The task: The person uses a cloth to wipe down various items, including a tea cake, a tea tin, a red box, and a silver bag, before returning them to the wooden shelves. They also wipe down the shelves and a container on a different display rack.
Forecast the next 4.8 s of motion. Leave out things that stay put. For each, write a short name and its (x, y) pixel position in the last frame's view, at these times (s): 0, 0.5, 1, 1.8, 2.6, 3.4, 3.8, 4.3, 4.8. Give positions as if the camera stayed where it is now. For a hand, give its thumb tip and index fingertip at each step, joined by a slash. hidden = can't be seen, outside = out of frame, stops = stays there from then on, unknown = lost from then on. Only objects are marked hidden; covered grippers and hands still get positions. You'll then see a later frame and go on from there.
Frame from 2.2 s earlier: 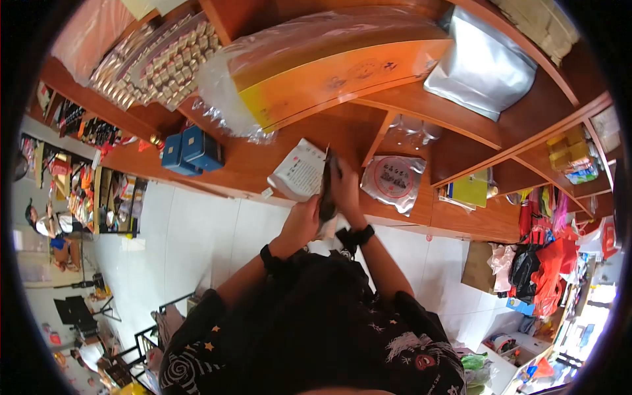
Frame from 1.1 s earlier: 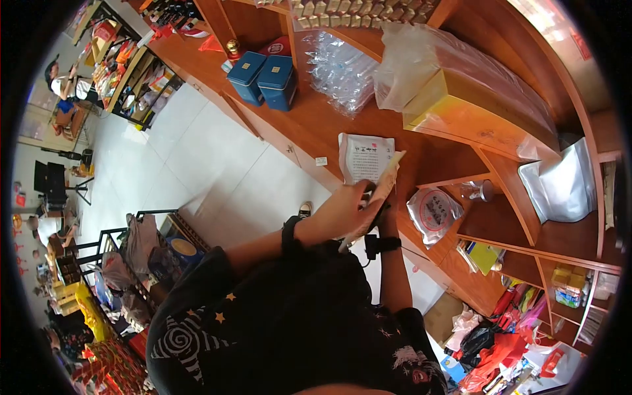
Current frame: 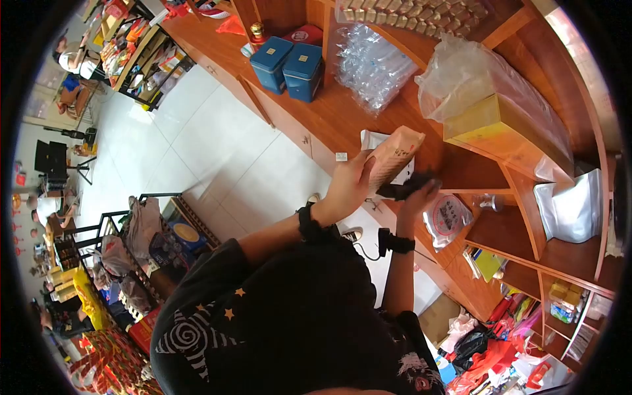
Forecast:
dark gray cleaning cloth: (407, 187) (379, 212) (383, 243) (369, 245) (432, 192) (455, 266) (491, 296) (473, 255) (401, 206)
brown paper tea pouch: (393, 160) (383, 158) (366, 208) (366, 214) (370, 156) (362, 142) stops
silver tea pouch with red circle: (447, 218) (447, 218) (447, 218) (447, 218) (447, 218) (458, 235) (459, 288) (447, 238) (407, 189)
left hand: (372, 162)/(372, 157) (362, 157)/(361, 154) (362, 195)/(367, 192) (391, 229)/(399, 226) (353, 172)/(361, 169) (442, 230)/(447, 218) (467, 263)/(466, 258) (447, 232)/(443, 229) (399, 184)/(393, 182)
right hand: (428, 178)/(424, 174) (405, 198)/(402, 191) (377, 219)/(375, 199) (382, 230)/(369, 234) (432, 190)/(436, 194) (460, 252)/(456, 252) (482, 299)/(483, 293) (454, 244)/(474, 235) (393, 218)/(399, 201)

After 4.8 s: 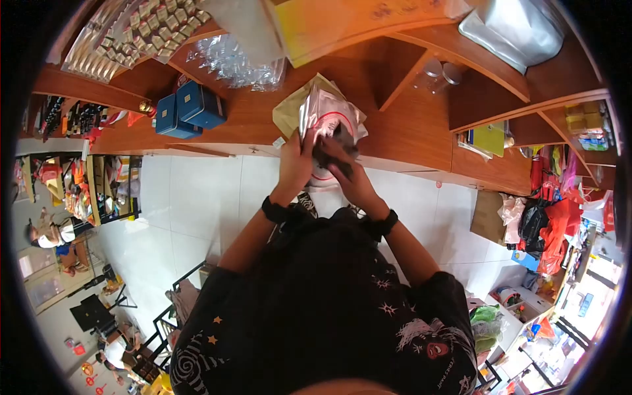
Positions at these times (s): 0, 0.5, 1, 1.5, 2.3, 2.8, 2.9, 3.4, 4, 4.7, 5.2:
dark gray cleaning cloth: (334, 150) (354, 169) (310, 121) (293, 112) (356, 135) (391, 151) stops
brown paper tea pouch: (294, 111) (294, 111) (294, 111) (294, 111) hidden hidden hidden (306, 94) (328, 106) (225, 193) (138, 196)
white printed tea pouch: (321, 118) (321, 118) (321, 118) (321, 118) hidden hidden hidden hidden (336, 86) hidden hidden
silver tea pouch with red circle: (331, 130) (320, 120) (317, 119) (319, 106) (330, 121) (331, 121) (332, 120) (335, 111) (331, 124) (230, 197) (122, 199)
left hand: (314, 133)/(311, 135) (296, 148)/(307, 143) (288, 140)/(277, 133) (290, 134)/(281, 122) (295, 129)/(288, 121) (306, 115)/(299, 110) (313, 118)/(302, 112) (313, 122)/(299, 103) (310, 126)/(298, 106) (209, 211)/(214, 204) (118, 217)/(122, 209)
right hand: (333, 166)/(327, 148) (370, 142)/(360, 138) (292, 139)/(280, 127) (293, 106)/(287, 101) (354, 92)/(353, 85) (353, 132)/(361, 125) (347, 126)/(355, 123) (354, 111)/(361, 93) (345, 130)/(351, 105) (241, 185)/(240, 175) (117, 186)/(124, 179)

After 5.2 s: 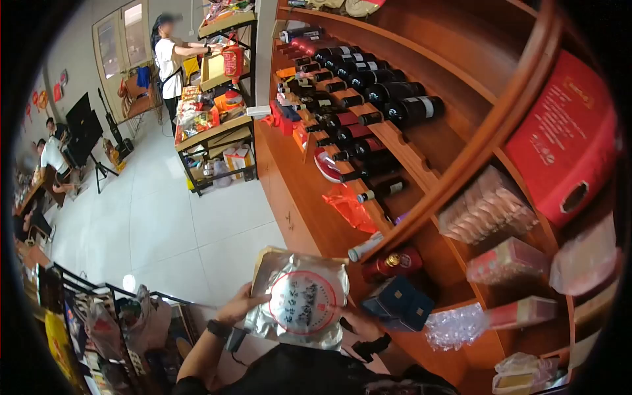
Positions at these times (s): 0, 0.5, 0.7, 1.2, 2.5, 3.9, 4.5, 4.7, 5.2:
brown paper tea pouch: (267, 263) (299, 160) (319, 106) outside (365, 6) hidden hidden hidden hidden
silver tea pouch with red circle: (301, 301) (314, 143) (328, 87) outside (407, 15) hidden hidden hidden hidden
left hand: (271, 299)/(274, 289) (255, 124)/(273, 124) (274, 71)/(293, 67) outside (377, 18)/(387, 11) (306, 365)/(319, 365) (375, 387)/(382, 382) (422, 366)/(430, 352) (421, 317)/(419, 301)
right hand: (332, 307)/(326, 292) (344, 164)/(353, 162) (370, 110)/(390, 119) (454, 15)/(451, 22) (415, 36)/(438, 27) outside outside outside outside

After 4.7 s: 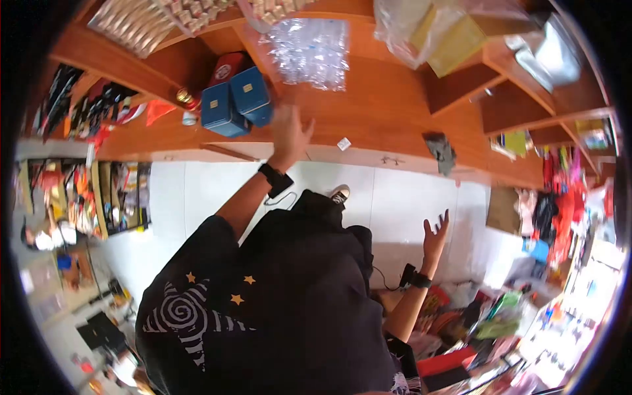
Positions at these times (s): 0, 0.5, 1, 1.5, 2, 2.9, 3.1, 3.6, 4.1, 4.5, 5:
dark gray cleaning cloth: (440, 152) (435, 147) (431, 142) (421, 124) (428, 109) (401, 102) (407, 137) (418, 110) (405, 114) (405, 100) (393, 135)
blue tea tin: (253, 96) (258, 99) (388, 112) (426, 118) (418, 119) (410, 125) (405, 120) (404, 100) (405, 101) (407, 118) (412, 118)
left hand: (311, 121)/(297, 103) (268, 87)/(242, 83) (380, 128)/(367, 91) (424, 136)/(421, 98) (415, 137)/(415, 104) (413, 137)/(390, 95) (406, 133)/(386, 93) (411, 98)/(390, 74) (412, 100)/(391, 76) (399, 132)/(407, 92) (405, 127)/(409, 90)
right hand: (427, 218)/(443, 208) (430, 148)/(436, 137) (441, 130)/(437, 125) (426, 116)/(418, 110) (434, 112)/(431, 101) (405, 103)/(397, 96) (407, 123)/(405, 118) (426, 108)/(429, 98) (405, 115)/(412, 102) (419, 107)/(415, 95) (405, 131)/(403, 120)

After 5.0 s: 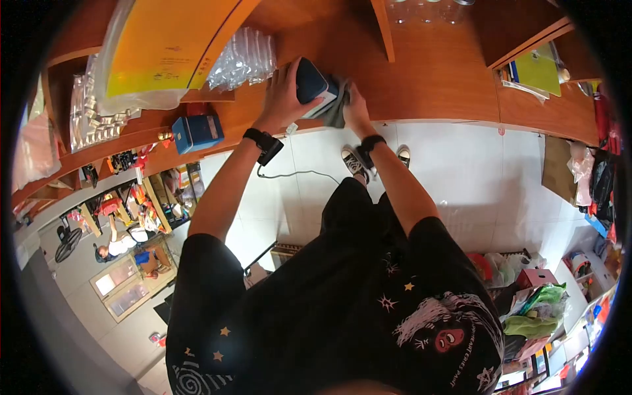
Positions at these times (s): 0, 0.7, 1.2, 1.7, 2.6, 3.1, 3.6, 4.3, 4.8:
dark gray cleaning cloth: (335, 104) (350, 131) (325, 142) (264, 222) (164, 223) (130, 207) (88, 202) (123, 209) (144, 195)
blue tea tin: (315, 89) (290, 143) (240, 210) (210, 269) (148, 243) (87, 232) (61, 218) (40, 174) (36, 140)
left hand: (320, 99)/(299, 58) (254, 161)/(260, 146) (252, 239)/(203, 201) (225, 282)/(188, 250) (154, 255)/(140, 238) (94, 239)/(77, 227) (66, 225)/(57, 207) (42, 181)/(36, 172) (47, 137)/(37, 138)
right hand: (346, 96)/(343, 83) (352, 116)/(336, 100) (326, 123)/(305, 123) (247, 231)/(248, 231) (155, 222)/(164, 217) (128, 204)/(115, 188) (81, 204)/(78, 195) (117, 206)/(114, 197) (136, 188)/(137, 180)

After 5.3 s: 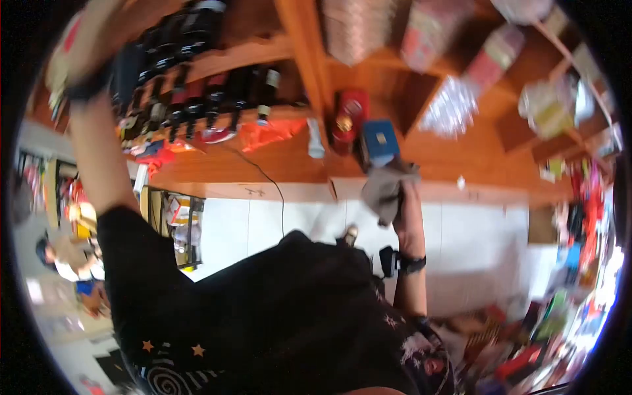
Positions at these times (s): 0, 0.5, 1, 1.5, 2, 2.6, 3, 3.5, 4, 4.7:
dark gray cleaning cloth: (382, 179) (410, 177) (369, 173) (418, 174) (400, 166) (417, 187) (418, 135) (437, 149) (405, 157) (462, 185)
blue tea tin: (379, 143) (379, 143) (379, 143) (384, 136) (389, 146) (385, 146) (408, 159) (400, 157) (406, 148) (427, 165)

